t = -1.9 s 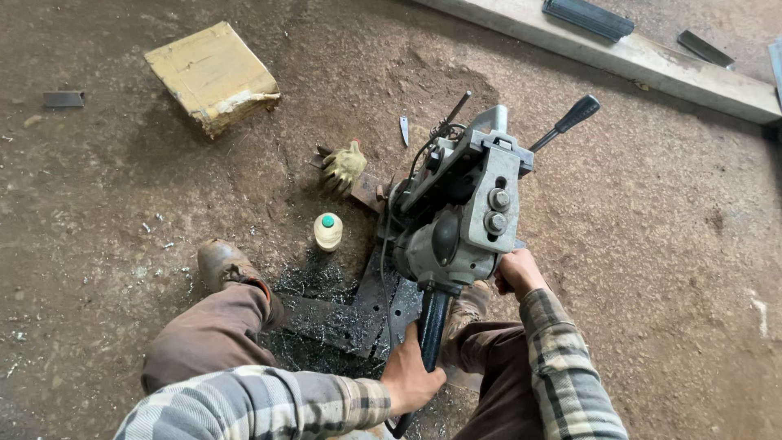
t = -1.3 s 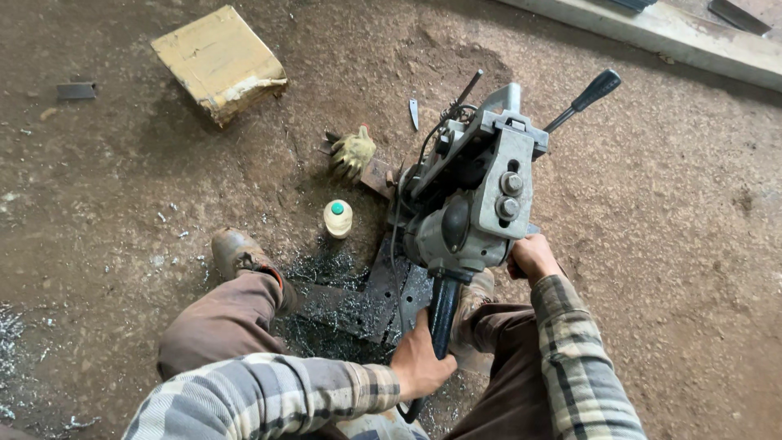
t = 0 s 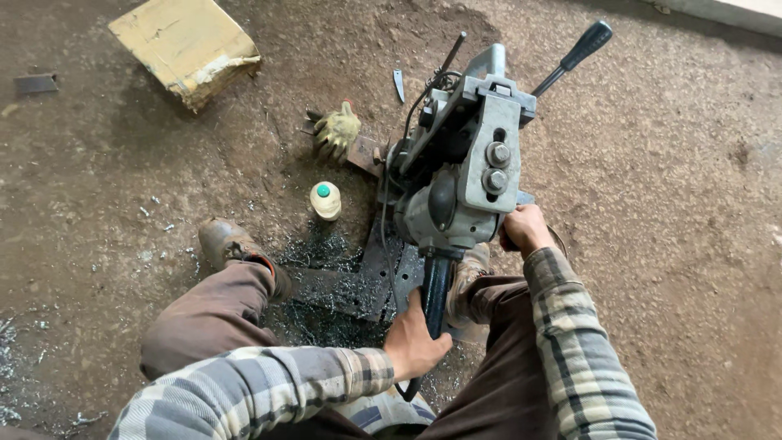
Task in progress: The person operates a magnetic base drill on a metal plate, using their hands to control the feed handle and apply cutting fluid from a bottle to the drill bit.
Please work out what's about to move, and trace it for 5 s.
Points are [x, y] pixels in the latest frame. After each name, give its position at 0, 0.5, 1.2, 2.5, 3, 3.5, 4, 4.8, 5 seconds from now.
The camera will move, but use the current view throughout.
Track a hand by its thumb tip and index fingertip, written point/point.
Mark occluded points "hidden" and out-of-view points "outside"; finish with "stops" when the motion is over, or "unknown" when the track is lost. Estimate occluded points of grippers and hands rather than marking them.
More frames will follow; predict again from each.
right hand: [501, 208]/[500, 221] [507, 204]/[501, 217] [503, 192]/[497, 208] [509, 205]/[502, 216] [507, 198]/[503, 214] [509, 206]/[502, 211] [509, 202]/[504, 210] [503, 198]/[501, 209] [505, 200]/[499, 205]

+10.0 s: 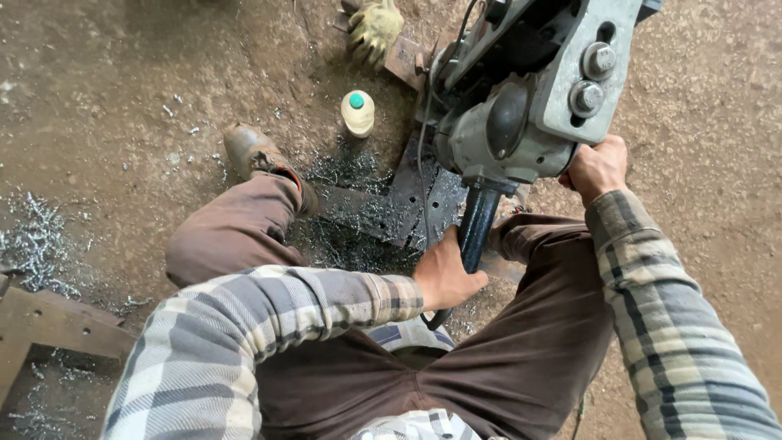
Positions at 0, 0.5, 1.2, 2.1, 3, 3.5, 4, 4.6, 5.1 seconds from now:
plastic bottle with green cap: [358, 112] [358, 112] [358, 112] [389, 126] [366, 190] [364, 187] [367, 193] stops
left hand: [480, 272]/[459, 237] [478, 270]/[458, 238] [356, 161]/[325, 148] [390, 153]/[380, 140] [393, 199]/[380, 189] [392, 202]/[376, 188] [394, 210]/[377, 194] [392, 206]/[373, 194] [388, 211]/[367, 198]
right hand: [574, 142]/[561, 147] [562, 131]/[561, 149] [556, 132]/[562, 137] [556, 123]/[562, 121] [555, 117]/[564, 113] [556, 108]/[566, 102] [559, 106]/[571, 98] stops

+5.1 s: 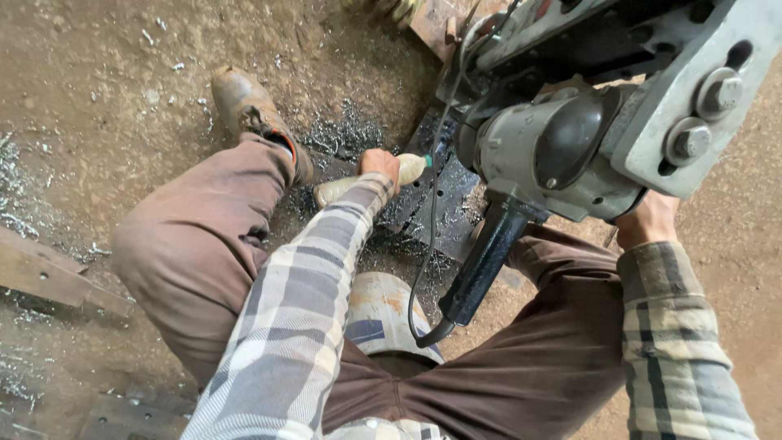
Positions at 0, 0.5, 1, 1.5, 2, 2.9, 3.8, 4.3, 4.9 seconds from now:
plastic bottle with green cap: [373, 178] [399, 126] [361, 89] [356, 98] stops
left hand: [393, 191]/[372, 173] [398, 148]/[386, 120] [376, 102]/[350, 84] [418, 195]/[413, 183] [493, 362]/[488, 354] [471, 362]/[466, 349] [471, 350]/[463, 338] stops
right hand: [631, 128]/[652, 111] [640, 133]/[658, 109] [627, 138]/[643, 108] [623, 131]/[609, 133] [623, 145]/[610, 150] [625, 134]/[627, 122] [624, 138]/[614, 139] [636, 124]/[625, 122] [622, 139]/[618, 130]

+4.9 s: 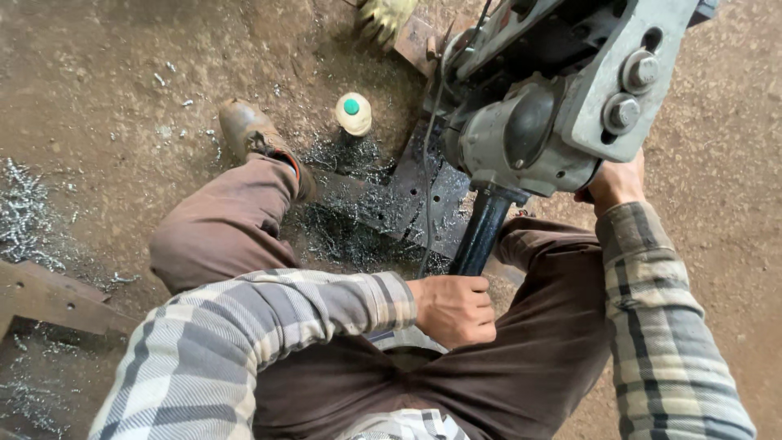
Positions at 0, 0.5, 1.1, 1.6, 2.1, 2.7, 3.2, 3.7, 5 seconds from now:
right hand: [588, 126]/[585, 120] [589, 126]/[578, 127] [589, 128]/[582, 128] [599, 115]/[593, 110] [586, 119]/[585, 114] [586, 121]/[585, 113] [599, 121]/[588, 122] stops

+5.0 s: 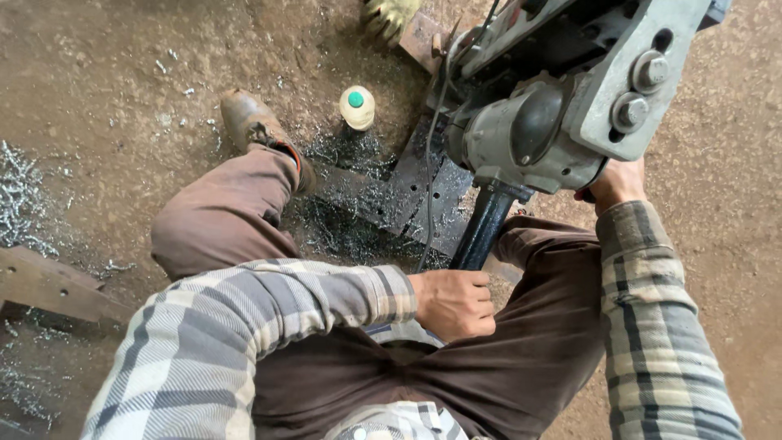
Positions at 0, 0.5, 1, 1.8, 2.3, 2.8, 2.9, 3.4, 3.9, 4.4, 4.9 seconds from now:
right hand: [595, 126]/[585, 124] [582, 133]/[583, 122] [588, 127]/[583, 122] [583, 133]/[583, 127] [588, 133]/[584, 129] [584, 131]/[581, 124] [579, 138]/[579, 133] [589, 126]/[582, 127] [589, 132]/[583, 132] [584, 135]/[582, 142] [576, 142]/[577, 151]

